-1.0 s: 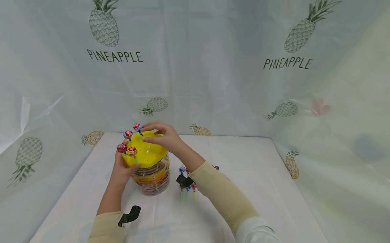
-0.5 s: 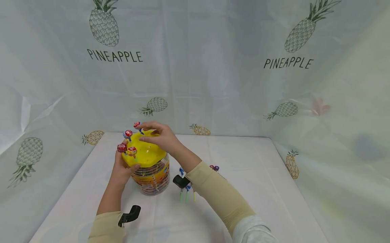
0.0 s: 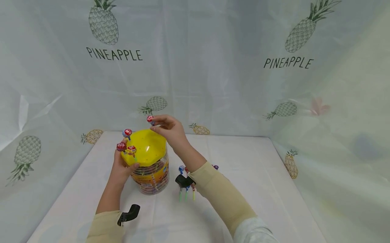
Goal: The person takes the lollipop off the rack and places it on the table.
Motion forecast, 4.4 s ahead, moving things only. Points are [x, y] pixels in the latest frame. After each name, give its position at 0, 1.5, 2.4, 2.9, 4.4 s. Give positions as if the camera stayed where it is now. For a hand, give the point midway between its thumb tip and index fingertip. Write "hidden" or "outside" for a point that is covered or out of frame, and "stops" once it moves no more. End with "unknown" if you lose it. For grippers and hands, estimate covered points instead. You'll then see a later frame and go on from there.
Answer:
blue and red lollipop: [151, 120] [198, 163] [202, 182] stops
right hand: [150, 124] [199, 163] [202, 183] [200, 186] [175, 153]

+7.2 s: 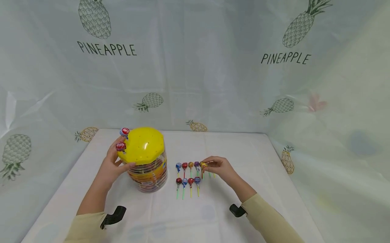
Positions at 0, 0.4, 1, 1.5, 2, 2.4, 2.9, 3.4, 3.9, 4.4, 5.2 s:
orange lollipop: [204, 165] [207, 173] [205, 179] stops
blue and red lollipop: [125, 132] [125, 132] [125, 132] [125, 132] [125, 132] [125, 132] [125, 132] [125, 132] [122, 137] [127, 134] [181, 138]
right hand: [204, 167] [208, 175] [206, 182] [205, 183] [205, 183] [200, 166] [174, 143] [144, 138] [128, 137] [128, 135] [182, 140]

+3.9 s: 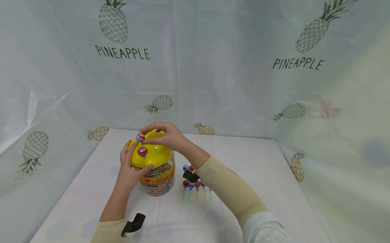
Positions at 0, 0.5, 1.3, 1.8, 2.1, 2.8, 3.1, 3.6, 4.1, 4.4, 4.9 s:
blue and red lollipop: [141, 138] [143, 134] [192, 141] [210, 158] [216, 169] [219, 182] stops
right hand: [141, 138] [141, 135] [192, 142] [210, 159] [215, 171] [220, 184] [219, 186] [218, 187] [222, 172] stops

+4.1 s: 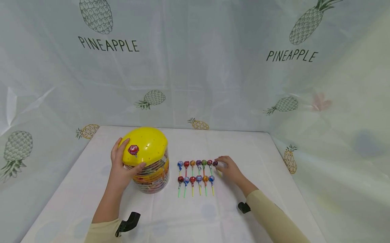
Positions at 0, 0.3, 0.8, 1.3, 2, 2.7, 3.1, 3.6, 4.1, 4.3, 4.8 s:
dark pink lollipop: [133, 150] [133, 150] [133, 150] [133, 150] [133, 150] [133, 150] [134, 148] [159, 148] [190, 152] [198, 156] [214, 167]
right hand: [216, 167] [216, 165] [216, 164] [207, 145] [160, 146] [133, 151] [132, 150] [159, 150] [190, 154] [198, 159] [214, 169]

